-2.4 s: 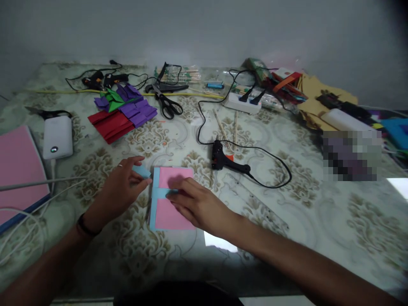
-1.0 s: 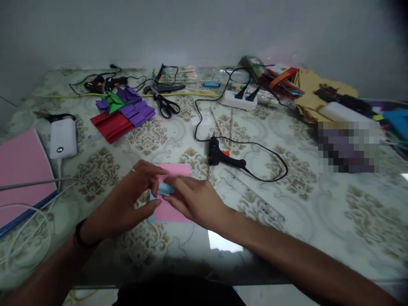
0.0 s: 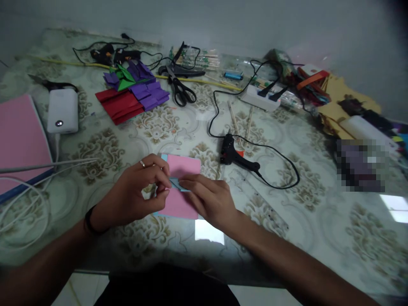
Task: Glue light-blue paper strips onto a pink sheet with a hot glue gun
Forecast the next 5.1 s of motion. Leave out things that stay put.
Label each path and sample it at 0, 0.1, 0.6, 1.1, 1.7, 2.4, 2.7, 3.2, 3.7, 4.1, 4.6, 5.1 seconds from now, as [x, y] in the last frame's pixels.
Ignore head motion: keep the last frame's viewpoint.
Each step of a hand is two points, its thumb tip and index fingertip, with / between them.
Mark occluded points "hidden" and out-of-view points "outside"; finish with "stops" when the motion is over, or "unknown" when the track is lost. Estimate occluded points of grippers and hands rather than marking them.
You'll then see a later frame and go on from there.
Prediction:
left hand: [164, 187]/[169, 190] [167, 187]/[169, 191] [167, 177]/[171, 186] [178, 191]/[180, 194] [160, 173]/[157, 177] [161, 180]/[146, 180] [154, 174]/[146, 166] [148, 154]/[148, 149] [169, 184]/[170, 186] [163, 184]/[168, 180] [163, 180]/[168, 175] [168, 181]/[169, 180]
right hand: [187, 189]/[178, 186] [187, 189]/[179, 187] [186, 190]/[178, 186] [186, 191]/[178, 188] [189, 190]/[180, 187] [187, 190]/[179, 188] [188, 190]/[180, 188] [187, 190]/[179, 188] [186, 187]/[176, 182] [175, 198]/[173, 186] stops

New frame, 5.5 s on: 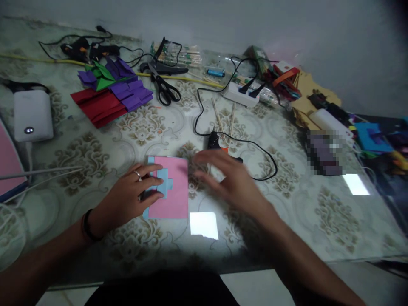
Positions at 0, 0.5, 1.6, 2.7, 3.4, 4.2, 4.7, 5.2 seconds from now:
light-blue paper strip: [162, 183] [161, 187] [160, 196] [162, 198] [161, 198] [161, 199] stops
black hot glue gun with orange trigger: [217, 144] [220, 152] [259, 160] [201, 205] [208, 205] [207, 200] [202, 188] [201, 189]
left hand: [161, 192]/[163, 185] [159, 190]/[167, 183] [155, 190]/[160, 196] [158, 193]/[165, 197] [159, 192]/[162, 197] [159, 193]/[162, 200] [158, 194]/[162, 203] [159, 195]/[163, 204]
right hand: [196, 176]/[191, 165] [225, 163]/[222, 146] [235, 169]/[232, 171] [187, 217]/[200, 216] [193, 216]/[212, 214] [197, 212]/[206, 209] [187, 197]/[192, 194] [187, 198]/[193, 197]

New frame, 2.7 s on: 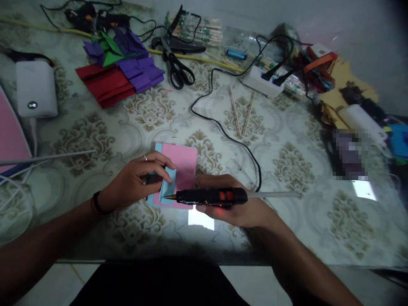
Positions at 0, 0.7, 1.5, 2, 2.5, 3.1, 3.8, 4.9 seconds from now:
black hot glue gun with orange trigger: [210, 196] [217, 196] [218, 191] [212, 179] [211, 180] [218, 181] [232, 179] [255, 163]
left hand: [164, 180]/[171, 185] [165, 180]/[168, 185] [165, 180]/[168, 188] [164, 182]/[168, 191] [164, 182]/[169, 192] [162, 181]/[168, 191] [164, 182]/[167, 191] [165, 188]/[172, 186]
right hand: [194, 207]/[209, 208] [201, 207]/[221, 206] [205, 203]/[215, 200] [195, 187]/[200, 184] [195, 188]/[200, 188] [201, 189]/[211, 190] [219, 187]/[229, 187] [178, 193]/[172, 193]

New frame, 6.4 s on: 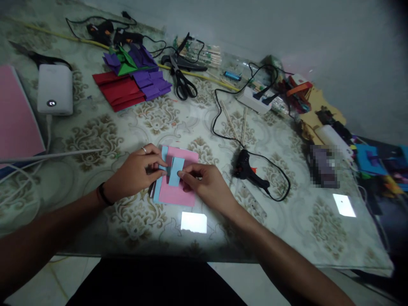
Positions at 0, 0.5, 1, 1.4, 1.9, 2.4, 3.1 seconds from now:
left hand: [164, 170]/[167, 168] [165, 170]/[167, 166] [166, 176]/[175, 179] [174, 178]/[173, 179] [174, 178]/[178, 170] [173, 177]/[179, 163] [165, 189]/[173, 187]
right hand: [174, 171]/[179, 181] [179, 171]/[179, 180] [180, 170]/[181, 178] [179, 171]/[183, 175] [177, 173]/[175, 158] [176, 179]/[174, 156] [182, 196]/[174, 181]

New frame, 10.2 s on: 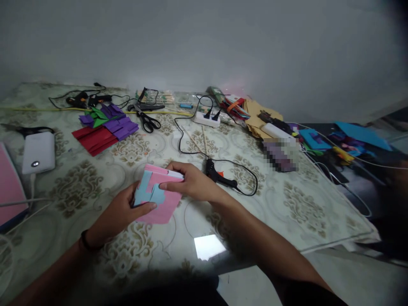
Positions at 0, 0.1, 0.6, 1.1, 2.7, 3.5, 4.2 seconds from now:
pink paper booklet with blue trim: [159, 194] [158, 196] [155, 202] [153, 202] [145, 204] [147, 192] [150, 191]
light-blue paper strip: [157, 195] [156, 197] [153, 201] [152, 200] hidden [150, 192] [153, 197]
left hand: [156, 201]/[151, 185] [156, 205]/[151, 204] [155, 206]/[154, 196] [153, 200]/[149, 203] [126, 203]/[146, 193] unknown
right hand: [158, 189]/[166, 182] [156, 193]/[164, 184] [151, 194]/[155, 189] [146, 195]/[152, 190] [157, 200]/[138, 197] [153, 189]/[153, 185] [158, 196]/[160, 193]

